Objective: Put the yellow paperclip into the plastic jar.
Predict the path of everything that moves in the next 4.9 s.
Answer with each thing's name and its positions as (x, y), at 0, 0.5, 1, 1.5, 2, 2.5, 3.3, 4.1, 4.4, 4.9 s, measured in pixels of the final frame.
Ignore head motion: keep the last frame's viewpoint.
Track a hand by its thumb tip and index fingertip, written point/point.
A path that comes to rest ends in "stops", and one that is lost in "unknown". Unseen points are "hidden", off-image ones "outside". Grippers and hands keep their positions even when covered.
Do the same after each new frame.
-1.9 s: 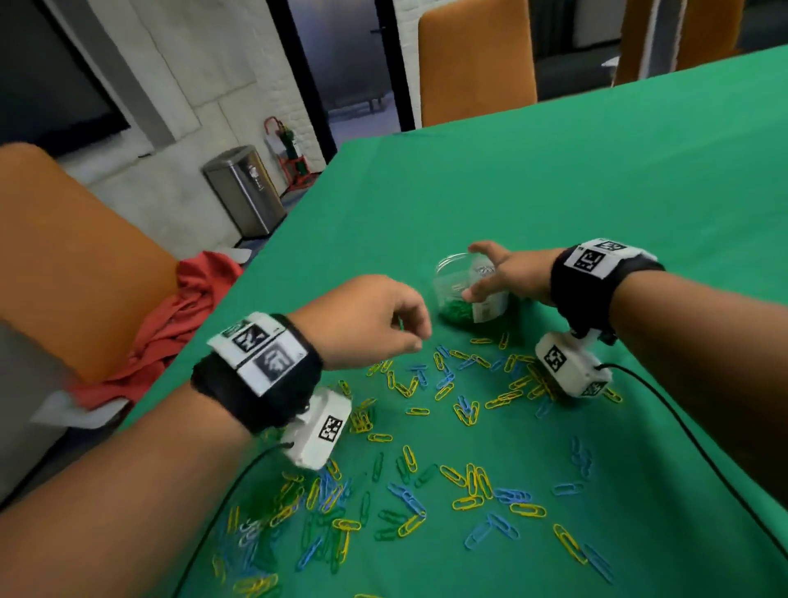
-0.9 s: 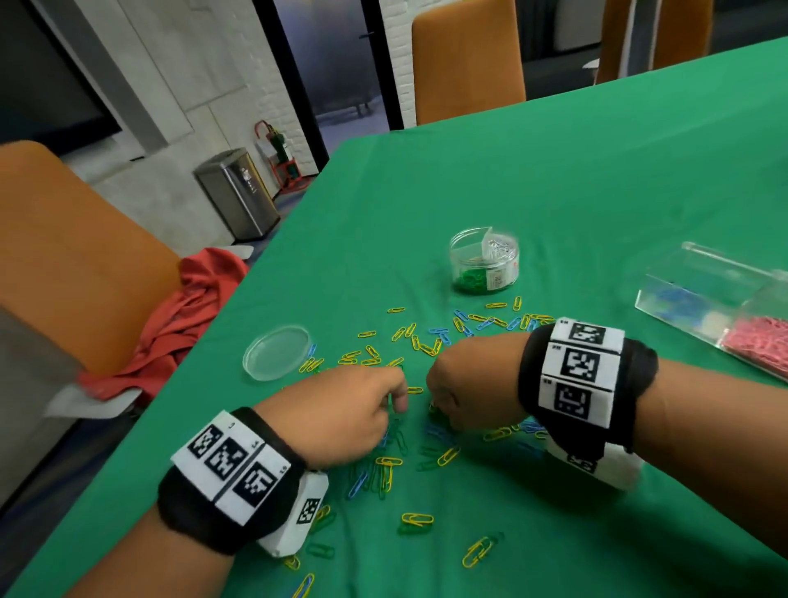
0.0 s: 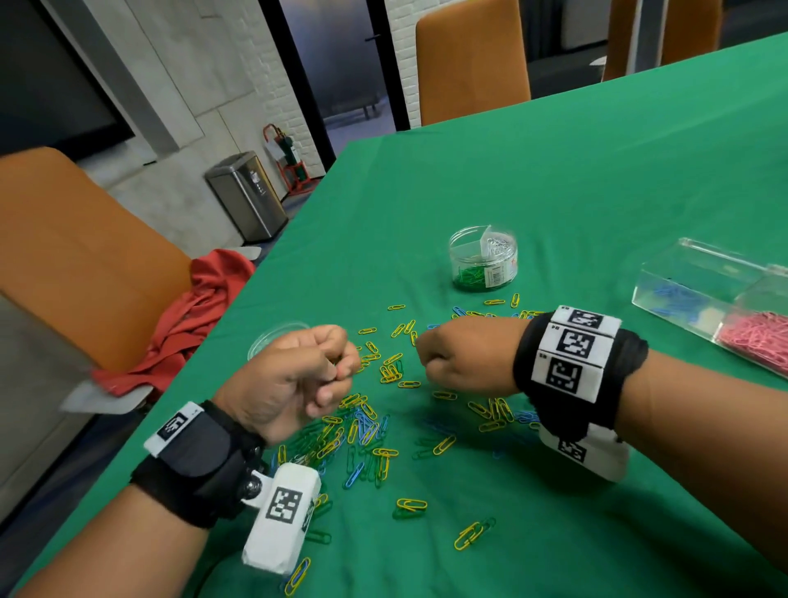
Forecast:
green paperclips: hidden hidden (329, 379) (358, 371) hidden hidden hidden hidden hidden hidden
left hand: (337, 380)/(324, 359) (401, 421)/(388, 406) (340, 374)/(331, 374) (360, 363)/(355, 367) (391, 307)/(386, 307) (477, 243)/(481, 249) (452, 287)/(467, 284) (299, 590)/(296, 562) (297, 559)/(301, 542) (310, 531)/(315, 529)
right hand: (428, 363)/(439, 371) (406, 435)/(410, 417) (409, 417)/(414, 415) (474, 240)/(477, 241) (499, 216)/(467, 219) (491, 249)/(485, 218) (492, 247)/(488, 216) (482, 420)/(470, 412) (490, 528)/(481, 521) (444, 480)/(436, 493)

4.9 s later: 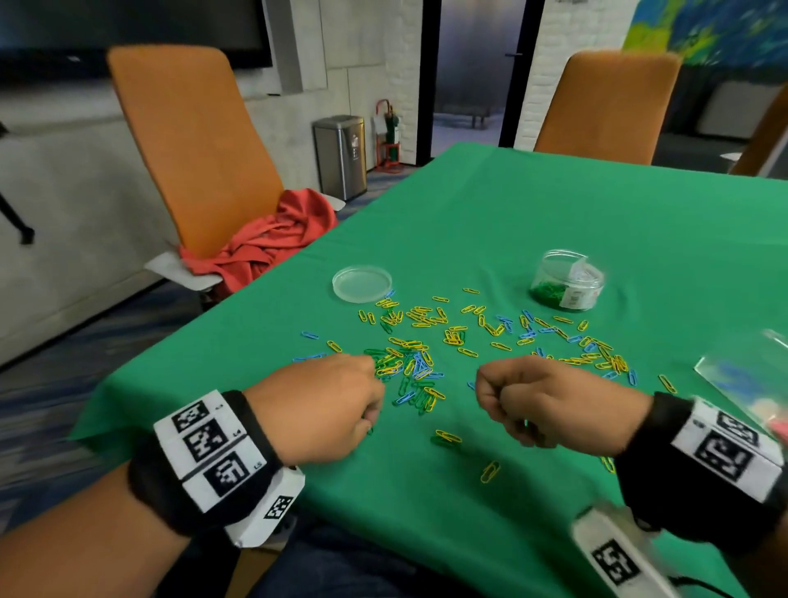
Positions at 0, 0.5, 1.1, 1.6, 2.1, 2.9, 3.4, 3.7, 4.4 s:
green paperclips: (445, 443) (462, 394) (482, 336) hidden hidden hidden hidden hidden hidden
green paperclips: (369, 430) hidden hidden hidden (368, 371) (427, 331) hidden hidden hidden
left hand: (366, 419)/(367, 421) (377, 425)/(374, 410) (372, 418)/(379, 401) (370, 396)/(369, 399) (373, 369)/(370, 372) (442, 336)/(433, 332) (568, 244)/(570, 246) (569, 264)/(574, 263) (377, 312)/(385, 309)
right hand: (505, 414)/(494, 422) (448, 437)/(444, 424) (467, 308)/(477, 326) (414, 401)/(415, 390) (494, 299)/(504, 300) (568, 251)/(568, 232) (550, 278)/(571, 246) stops

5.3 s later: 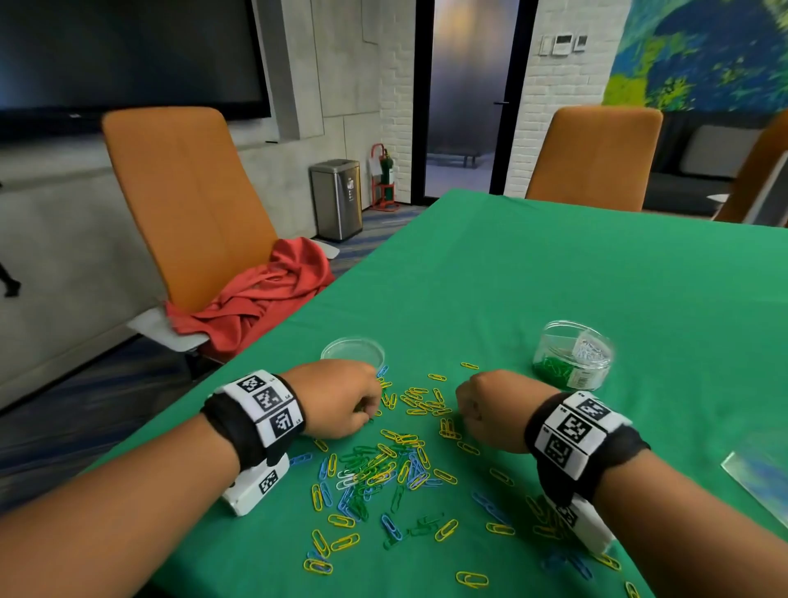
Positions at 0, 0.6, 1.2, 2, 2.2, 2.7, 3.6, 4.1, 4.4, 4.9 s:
left hand: (367, 413)/(369, 414) (382, 385)/(370, 387) (332, 366)/(327, 373) (360, 452)/(351, 451) (361, 433)/(354, 433) (425, 410)/(409, 405) (571, 335)/(565, 341) (564, 322)/(587, 336) (556, 319)/(580, 328) (321, 443)/(324, 436)
right hand: (475, 412)/(475, 416) (470, 408)/(479, 416) (461, 409)/(456, 401) (444, 391)/(446, 395) (554, 332)/(558, 339) (590, 323)/(576, 339) (559, 360)/(582, 317) (563, 378)/(572, 323) (565, 379)/(580, 316) (565, 387)/(582, 316)

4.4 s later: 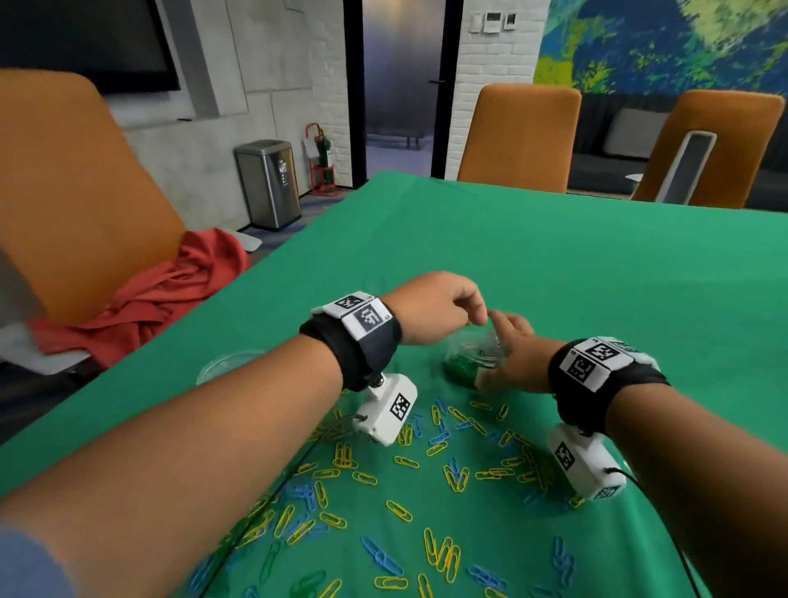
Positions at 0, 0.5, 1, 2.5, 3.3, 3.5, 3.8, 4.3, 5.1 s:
green paperclips: hidden hidden hidden hidden hidden (104, 433) (78, 471) hidden hidden
left hand: (456, 318)/(481, 326) (159, 504)/(173, 489) (175, 528)/(171, 514) (185, 470)/(216, 449) (207, 493)/(184, 496) (115, 412)/(101, 438) (79, 470)/(89, 444) (180, 551)/(219, 535) (212, 579)/(224, 530)
right hand: (473, 380)/(491, 309) (472, 390)/(492, 309) (300, 458)/(305, 449) (241, 519)/(225, 512) (298, 469)/(293, 463) (303, 494)/(301, 485) (306, 441)/(311, 448) (312, 473)/(305, 471) (240, 518)/(234, 506)

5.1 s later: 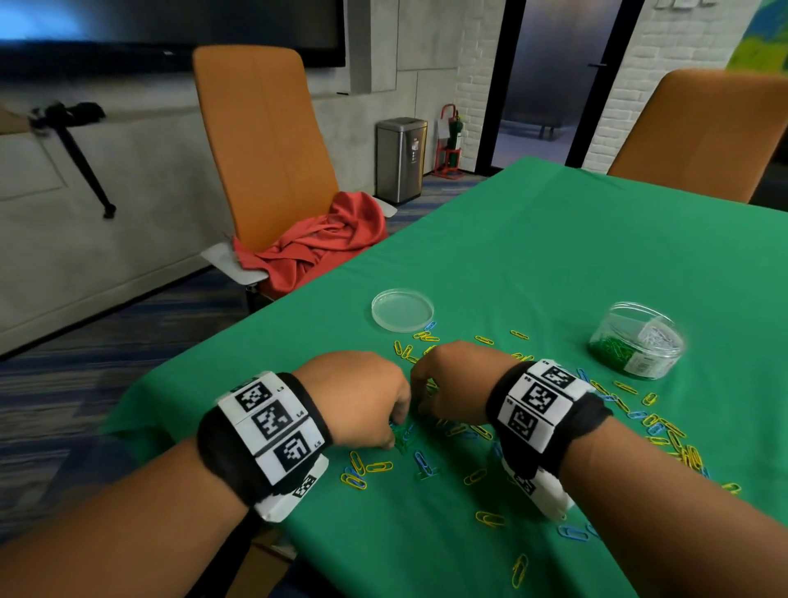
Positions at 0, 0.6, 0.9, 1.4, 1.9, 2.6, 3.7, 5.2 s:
left hand: (402, 437)/(407, 409) (402, 421)/(402, 422) (392, 410)/(389, 412) (445, 365)/(439, 362) (604, 303)/(608, 304) (623, 312)/(640, 316) (383, 435)/(402, 442) (408, 397)/(377, 410)
right hand: (418, 406)/(412, 397) (557, 331)/(566, 336) (652, 332)/(659, 331) (648, 323)/(630, 315) (614, 354)/(637, 297) (622, 353)/(633, 297) (454, 475)/(469, 450) (460, 455)/(440, 439)

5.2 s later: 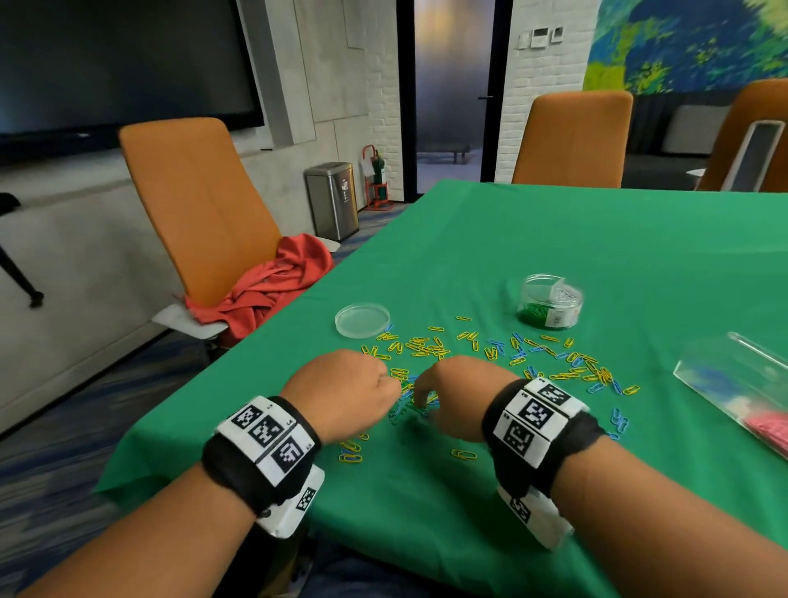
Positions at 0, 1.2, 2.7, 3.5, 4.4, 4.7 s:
left hand: (383, 376)/(360, 391) (378, 418)/(379, 402) (346, 416)/(345, 420) (394, 342)/(393, 338) (552, 288)/(570, 290) (541, 286)/(561, 282)
right hand: (434, 412)/(416, 406) (413, 447)/(392, 439) (407, 398)/(406, 398) (558, 285)/(548, 289) (560, 303)/(565, 285) (564, 297)/(561, 273)

